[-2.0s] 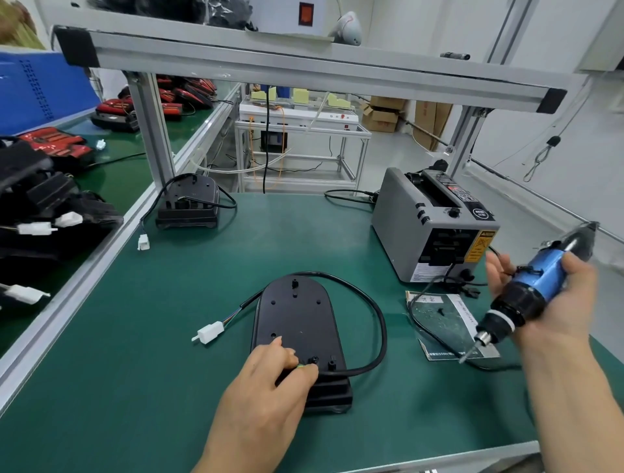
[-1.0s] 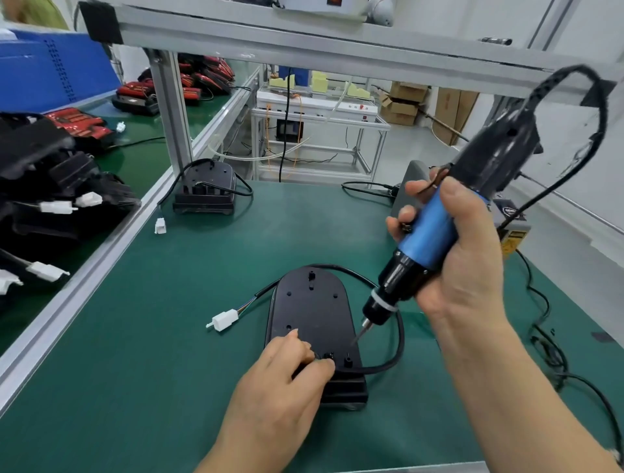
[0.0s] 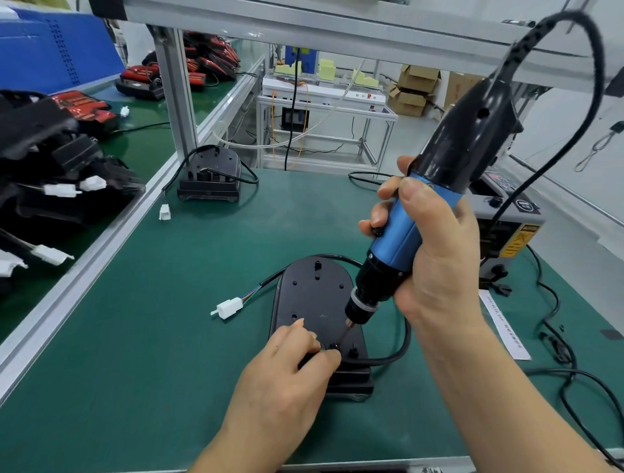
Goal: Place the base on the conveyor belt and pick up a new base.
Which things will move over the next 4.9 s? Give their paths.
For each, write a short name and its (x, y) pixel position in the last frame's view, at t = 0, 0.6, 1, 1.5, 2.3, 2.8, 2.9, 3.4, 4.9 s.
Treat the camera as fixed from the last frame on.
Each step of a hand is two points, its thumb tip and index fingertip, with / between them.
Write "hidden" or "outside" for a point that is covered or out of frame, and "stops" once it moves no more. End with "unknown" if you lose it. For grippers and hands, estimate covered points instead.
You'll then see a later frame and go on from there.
blue and black electric screwdriver: (414, 219) (404, 218) (420, 220) (544, 236) (525, 310) (510, 316) (508, 316) (514, 311) (514, 311)
left hand: (309, 357)/(321, 352) (311, 359)/(324, 350) (311, 360)/(322, 355) (320, 356)/(328, 355) (324, 357)/(329, 353) (323, 356)/(329, 354) (323, 357)/(329, 355) (323, 356)/(329, 353) (302, 330)/(306, 318)
right hand: (391, 185)/(394, 165) (372, 191)/(380, 178) (400, 187)/(396, 174) (560, 191)/(538, 197) (527, 275)/(518, 300) (505, 287)/(516, 317) (504, 289)/(516, 320) (522, 282)/(528, 275) (491, 234)/(489, 244)

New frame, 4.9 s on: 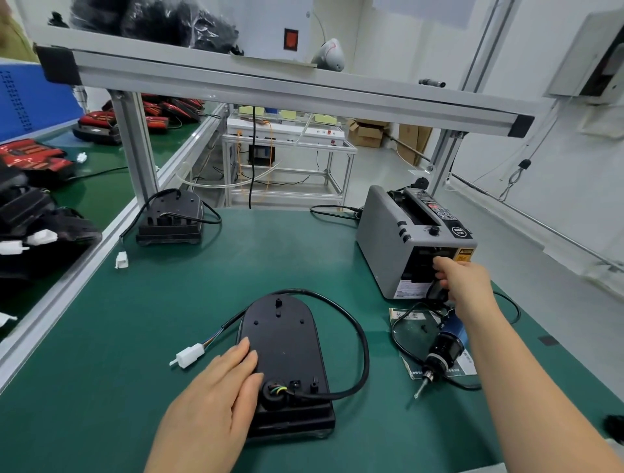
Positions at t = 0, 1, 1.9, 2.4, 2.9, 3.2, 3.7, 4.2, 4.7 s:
small piece of black tape: hidden (423, 266) (275, 337) (266, 338) (258, 352) stops
left hand: (262, 371)/(266, 358) (259, 381)/(267, 355) (268, 332)/(269, 343) (258, 331)/(262, 341) (237, 352)/(242, 318) (237, 351)/(242, 318) (234, 350)/(238, 315) (208, 387)/(248, 370) (216, 385)/(246, 374)
right hand: (435, 259)/(434, 268) (431, 266)/(426, 271) (283, 339)/(280, 333) (262, 335)/(267, 338) (255, 350)/(258, 349) (252, 352)/(257, 357) (251, 350)/(263, 361) (251, 350)/(255, 357) (253, 347)/(263, 346)

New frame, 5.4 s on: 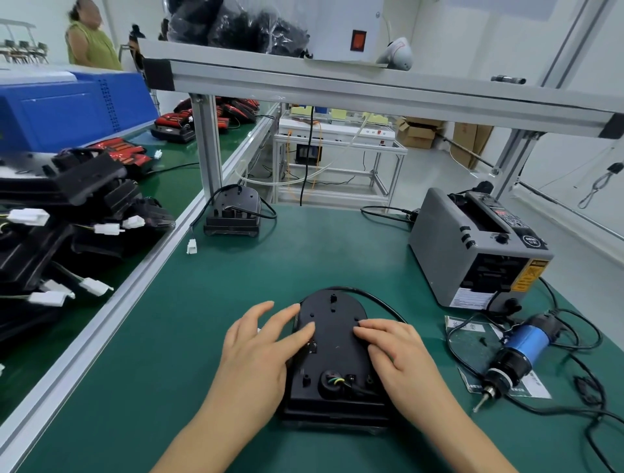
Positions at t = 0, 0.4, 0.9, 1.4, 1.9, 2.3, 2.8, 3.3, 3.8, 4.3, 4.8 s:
black plastic base with cable: (336, 357) (336, 357) (335, 359) (334, 362) (341, 344) (336, 328) (239, 241) outside outside outside outside
small piece of black tape: (312, 347) (312, 347) (312, 347) (312, 347) (315, 340) (315, 321) hidden hidden hidden hidden hidden
left hand: (262, 372)/(306, 335) (274, 378)/(313, 352) (284, 316)/(271, 321) (288, 346)/(279, 376) (329, 359)/(293, 329) (308, 357)/(293, 313) (233, 267)/(218, 231) outside outside outside outside
right hand: (370, 342)/(350, 327) (369, 344)/(350, 330) (375, 351)/(352, 331) (371, 364)/(389, 331) (367, 340)/(363, 309) (370, 314)/(362, 292) (381, 299)/(368, 291) (378, 313)/(368, 306) (377, 315)/(366, 308) (375, 317)/(364, 311) (371, 320)/(361, 313)

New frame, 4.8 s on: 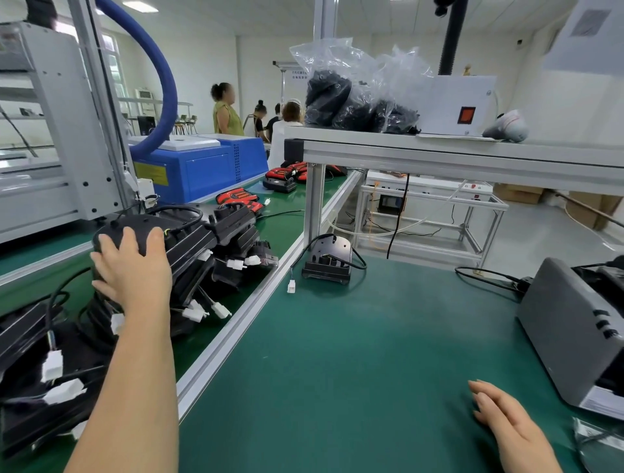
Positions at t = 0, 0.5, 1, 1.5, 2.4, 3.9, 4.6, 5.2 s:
black plastic base with cable: (154, 244) (136, 262) (154, 274) (154, 274) hidden hidden hidden hidden
black plastic base with cable: (328, 259) (328, 259) (328, 259) (331, 256) (362, 305) (437, 405) stops
left hand: (155, 231)/(127, 227) (243, 233)/(200, 205) (215, 247)/(178, 227) (335, 270)/(339, 244) (372, 304)/(378, 301) (449, 444)/(455, 401) (436, 465)/(451, 449) (436, 462)/(452, 444)
right hand: (473, 399)/(462, 388) (469, 404)/(460, 391) (467, 402)/(459, 389) (476, 411)/(460, 390) (469, 408)/(460, 392) (476, 454)/(468, 437) (477, 452)/(465, 428) outside/(603, 418)

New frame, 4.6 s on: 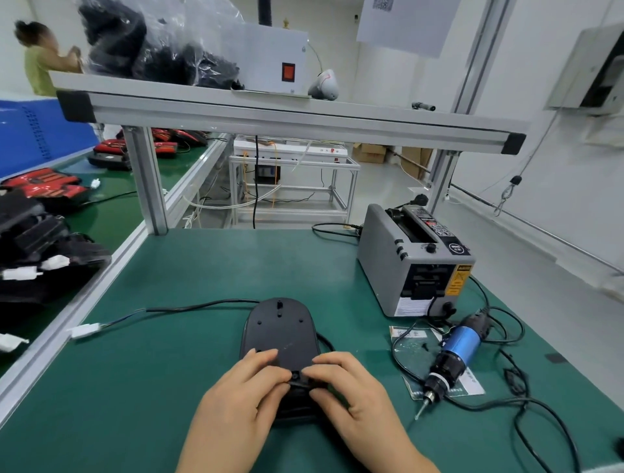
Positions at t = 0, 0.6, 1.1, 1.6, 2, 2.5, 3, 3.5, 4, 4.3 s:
small black cable clamp: hidden hidden hidden hidden (317, 344) (294, 350) (283, 338) (285, 340) (293, 366) (295, 378)
left hand: (285, 413)/(293, 394) (285, 410)/(293, 390) (287, 386)/(291, 387) (294, 398)/(293, 395) (286, 372)/(297, 361) (287, 354)/(300, 346) (284, 347)/(287, 331) (286, 341)/(283, 333) (288, 367)/(289, 371) (291, 378)/(288, 384)
right hand: (313, 388)/(303, 371) (419, 323)/(405, 320) (444, 314)/(448, 316) (456, 315)/(451, 320) (320, 335)/(320, 347) (289, 347)/(292, 360) (288, 339)/(285, 340) (280, 348)/(281, 344) (292, 368)/(296, 373) (291, 386)/(298, 395)

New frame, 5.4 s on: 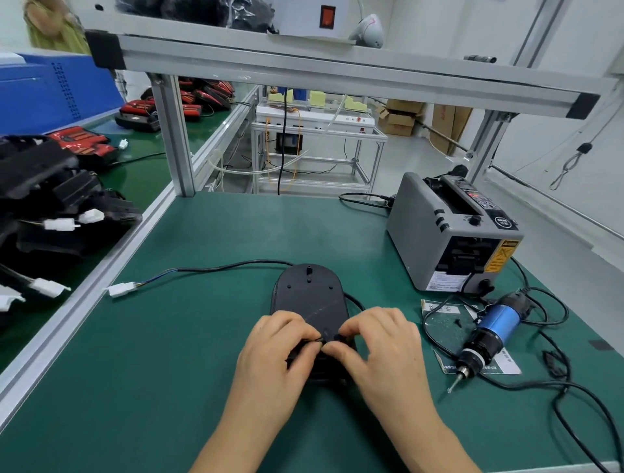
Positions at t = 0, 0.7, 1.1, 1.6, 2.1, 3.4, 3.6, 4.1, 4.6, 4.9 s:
left hand: (316, 344)/(320, 344) (310, 322)/(320, 334) (321, 326)/(327, 332) (332, 331)/(315, 336) (327, 331)/(319, 337) (327, 332)/(322, 340) (326, 330)/(323, 340) stops
right hand: (323, 342)/(340, 339) (327, 338)/(334, 338) (334, 339)/(337, 338) (336, 338)/(337, 341) (413, 306)/(407, 307) (366, 326)/(369, 322) (340, 339)/(344, 334) (335, 337)/(337, 336) (329, 339)/(332, 339) (322, 333)/(333, 342)

